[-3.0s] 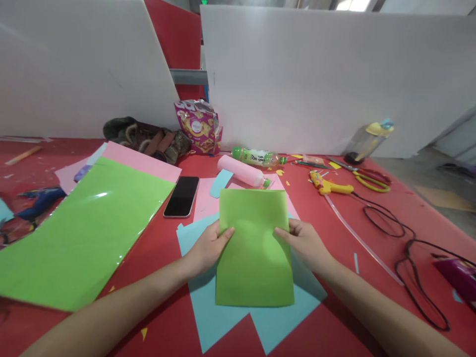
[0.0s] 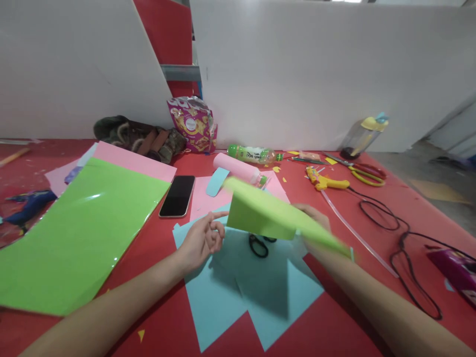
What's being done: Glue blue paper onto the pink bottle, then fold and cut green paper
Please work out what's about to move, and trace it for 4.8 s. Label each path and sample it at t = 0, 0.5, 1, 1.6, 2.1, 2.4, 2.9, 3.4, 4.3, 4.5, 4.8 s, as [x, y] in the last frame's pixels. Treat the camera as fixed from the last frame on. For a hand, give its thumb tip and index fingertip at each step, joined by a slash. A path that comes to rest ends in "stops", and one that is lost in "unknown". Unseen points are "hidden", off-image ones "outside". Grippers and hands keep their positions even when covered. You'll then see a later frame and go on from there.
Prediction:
green paper sheet: [274, 215] [247, 229] [251, 237] [255, 250] [263, 260] [262, 266] [269, 259] [273, 282] [258, 282] [259, 288] [252, 288]
left hand: [218, 213]/[229, 220] [226, 217]/[229, 207] [230, 225]/[236, 214] [233, 230]/[242, 221] [239, 238]/[250, 230] [239, 243]/[251, 232] [233, 233]/[229, 204] [248, 221]/[244, 230] [222, 215]/[223, 223] [237, 227]/[241, 221] [234, 238]/[243, 244]
right hand: [287, 215]/[282, 214] [268, 236]/[272, 246] [272, 225]/[275, 230] [280, 213]/[285, 223] [289, 202]/[291, 214] [288, 202]/[293, 215] [289, 199]/[289, 208] [259, 225]/[252, 233] [274, 236]/[269, 248] [265, 239]/[263, 249] [261, 240]/[265, 251]

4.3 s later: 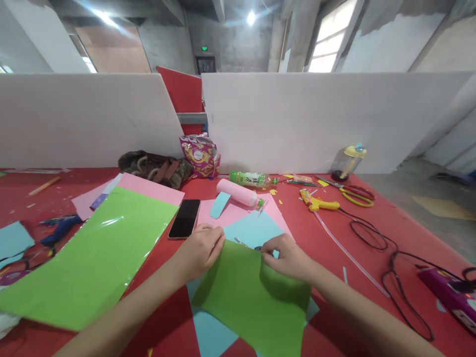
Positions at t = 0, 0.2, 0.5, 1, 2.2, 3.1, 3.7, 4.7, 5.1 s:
green paper sheet: [253, 296] [254, 302] [249, 303] [238, 294] [233, 273] [234, 269] [242, 270] [263, 231] [252, 235]
left hand: [223, 236]/[224, 243] [235, 246]/[238, 241] [233, 257]/[241, 262] [220, 256]/[232, 259] [238, 236]/[238, 247] [233, 230]/[233, 243] [244, 234]/[239, 246] [232, 214]/[235, 207] [233, 221]/[240, 226]
right hand: [267, 254]/[263, 266] [259, 257]/[258, 267] [256, 258]/[260, 269] [262, 255]/[261, 266] [251, 237]/[254, 246] [267, 223]/[262, 225] [260, 234]/[260, 241] [285, 214]/[289, 227] [274, 222]/[282, 235]

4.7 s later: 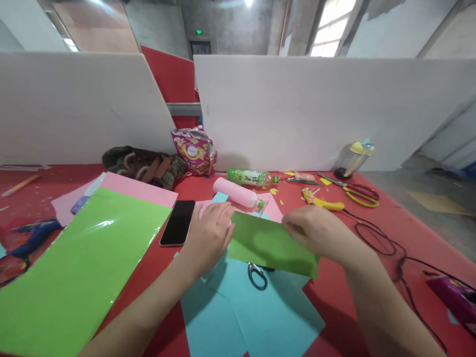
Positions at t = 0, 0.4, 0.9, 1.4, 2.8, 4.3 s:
green paper sheet: [266, 244] [254, 249] [239, 228] [243, 245] [250, 244] [238, 291]
left hand: [231, 223]/[234, 214] [231, 232]/[239, 237] [206, 212]/[212, 218] [214, 220]/[212, 231] [176, 202]/[175, 174] [227, 238]/[236, 242]
right hand: [291, 224]/[296, 238] [279, 235]/[288, 249] [291, 215]/[288, 213] [288, 220]/[280, 209] [309, 193]/[313, 195] [297, 242]/[289, 239]

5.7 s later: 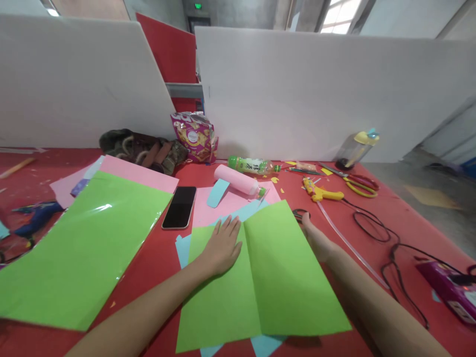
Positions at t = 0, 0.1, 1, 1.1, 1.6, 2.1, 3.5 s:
green paper sheet: [252, 276] [252, 278] [220, 294] [220, 294] [220, 293] [230, 276] [229, 276]
left hand: [241, 241]/[241, 222] [238, 236]/[239, 220] [249, 286]/[245, 230] [250, 286]/[244, 230] [248, 287]/[241, 229] [254, 256]/[235, 216] [250, 259]/[233, 218]
right hand: [299, 214]/[272, 229] [286, 225]/[264, 234] [241, 263]/[244, 244] [238, 256]/[243, 239] [235, 244]/[241, 223] [241, 224]/[238, 220] [277, 299]/[268, 299]

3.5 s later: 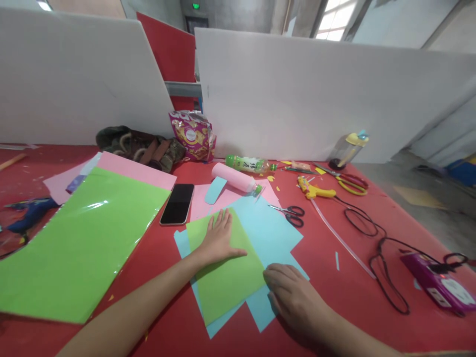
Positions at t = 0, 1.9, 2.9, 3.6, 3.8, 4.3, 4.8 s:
green paper sheet: [227, 269] [252, 259] [246, 269] [245, 268] [245, 267] [246, 259] [246, 258]
left hand: [247, 253]/[231, 214] [241, 267]/[246, 231] [238, 243]/[238, 220] [241, 244]/[238, 219] [241, 245]/[237, 220] [239, 243]/[234, 218] [242, 263]/[233, 217]
right hand: [273, 289]/[264, 289] [320, 222]/[298, 225] [279, 215]/[278, 219] [280, 217]/[277, 216] [281, 215]/[280, 213] stops

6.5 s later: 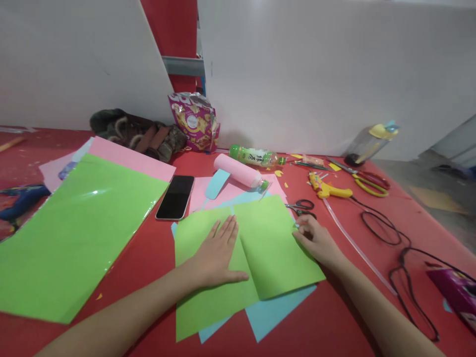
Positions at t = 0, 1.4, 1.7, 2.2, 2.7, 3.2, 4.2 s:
green paper sheet: [247, 256] [275, 241] [275, 240] [280, 239] [288, 255] [246, 235] [271, 249]
green paper sheet: hidden [210, 262] [211, 262] [212, 265] [229, 315] stops
left hand: [245, 275]/[238, 226] [249, 279]/[238, 226] [250, 272]/[243, 236] [256, 300]/[250, 241] [250, 268]/[251, 243] [259, 271]/[264, 252] [248, 246]/[248, 232]
right hand: [294, 232]/[296, 227] [303, 244]/[306, 239] [312, 261]/[315, 257] [323, 244]/[315, 246] [348, 261]/[329, 253] [288, 272]/[286, 225] [278, 251]/[277, 227]

